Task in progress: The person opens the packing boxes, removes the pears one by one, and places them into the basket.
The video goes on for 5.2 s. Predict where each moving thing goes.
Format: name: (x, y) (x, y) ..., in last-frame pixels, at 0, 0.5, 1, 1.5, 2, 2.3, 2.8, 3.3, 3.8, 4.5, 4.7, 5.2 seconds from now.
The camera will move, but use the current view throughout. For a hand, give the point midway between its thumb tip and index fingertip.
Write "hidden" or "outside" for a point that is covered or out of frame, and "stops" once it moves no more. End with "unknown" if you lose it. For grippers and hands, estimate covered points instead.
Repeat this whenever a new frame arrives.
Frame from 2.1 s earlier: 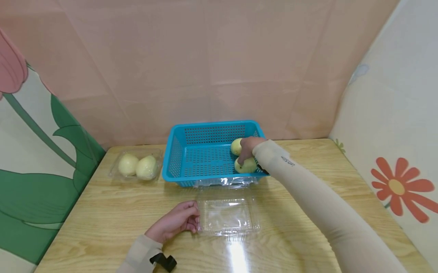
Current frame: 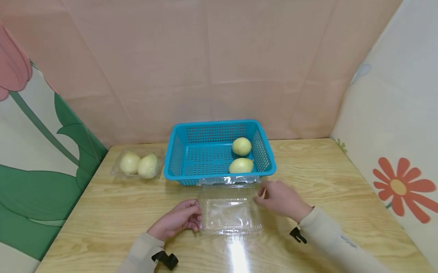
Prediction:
clear plastic clamshell box: (230, 206) (231, 206) (233, 206) (241, 206) (263, 204) (275, 203) (294, 199) (304, 192) (304, 183) (302, 172) (302, 171) (303, 168)
left hand: (208, 214) (208, 213) (210, 213) (201, 205) (164, 186) (147, 179) (140, 176) (137, 176) (135, 176) (131, 175) stops
right hand: (266, 199) (264, 201) (265, 201) (275, 203) (295, 201) (306, 197) (325, 193) (336, 188) (335, 178) (330, 163) (330, 161) (336, 157)

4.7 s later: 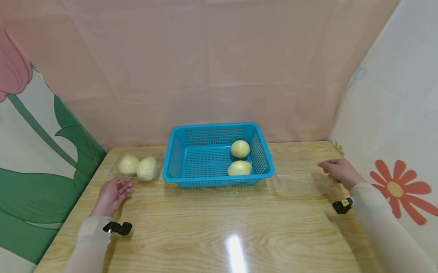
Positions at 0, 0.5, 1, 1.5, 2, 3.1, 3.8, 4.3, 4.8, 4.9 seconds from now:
clear plastic clamshell box: (136, 167) (135, 169) (135, 170) (134, 172) (132, 177) (134, 185) (139, 197) (145, 205) (156, 212) (161, 213)
pale yellow pear: (146, 169) (144, 172) (144, 173) (142, 176) (140, 182) (144, 190) (150, 201) (156, 207) (169, 216) (174, 216)
pale yellow pear with stem: (129, 165) (127, 167) (127, 167) (125, 170) (123, 175) (126, 183) (129, 194) (133, 203) (146, 210) (150, 211)
left hand: (126, 177) (127, 179) (116, 176) (112, 178) (111, 181) (116, 184) (119, 197) (122, 208) (136, 214) (140, 214)
right hand: (327, 164) (334, 159) (334, 161) (312, 182) (297, 204) (286, 208) (285, 209) (283, 211) stops

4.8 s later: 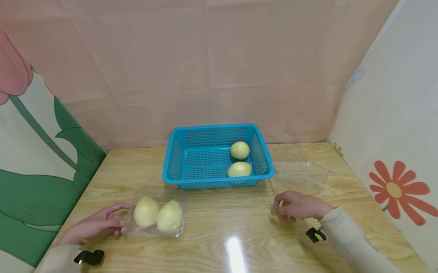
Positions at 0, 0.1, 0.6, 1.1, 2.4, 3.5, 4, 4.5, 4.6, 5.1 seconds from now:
clear plastic clamshell box: (157, 214) (162, 214) (184, 215) (207, 214) (226, 209) (227, 206) (227, 206) (232, 207) stops
pale yellow pear: (170, 217) (174, 218) (197, 217) (220, 217) (238, 210) (241, 206) (241, 206) (241, 206) (241, 206) hidden
pale yellow pear with stem: (146, 212) (150, 212) (171, 214) (193, 213) (212, 209) (209, 213) stops
left hand: (136, 215) (140, 216) (163, 220) (185, 219) (205, 217) (205, 222) (207, 221) (206, 224) (206, 224) (206, 219)
right hand: (282, 213) (282, 213) (280, 214) (275, 213) (263, 201) (208, 227) (206, 223) (208, 212) (208, 212) (208, 205)

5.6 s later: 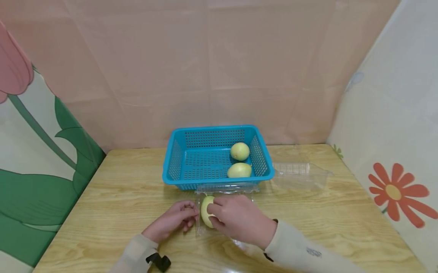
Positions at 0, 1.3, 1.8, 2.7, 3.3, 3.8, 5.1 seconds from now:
pale yellow pear: hidden (235, 214) (235, 213) (248, 212) (264, 202) (270, 182) (229, 148)
right hand: (222, 217) (242, 212) (242, 212) (254, 211) (270, 204) (277, 182) (235, 146)

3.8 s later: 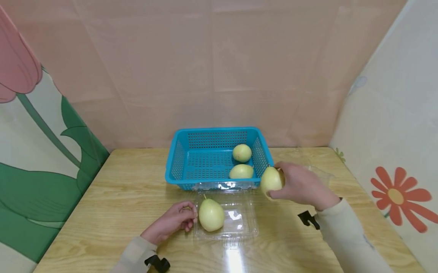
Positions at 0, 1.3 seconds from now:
pale yellow pear: (272, 183) (231, 149)
right hand: (279, 183) (238, 147)

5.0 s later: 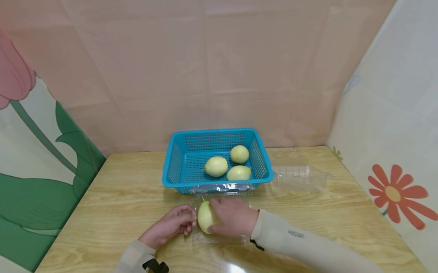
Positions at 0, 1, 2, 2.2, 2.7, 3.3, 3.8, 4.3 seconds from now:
pale yellow pear with stem: (207, 217) (207, 221) (219, 224) (222, 222) (235, 222) (258, 210) (263, 174) (236, 161)
right hand: (219, 221) (216, 229) (228, 225) (230, 224) (242, 223) (264, 210) (268, 175) (243, 161)

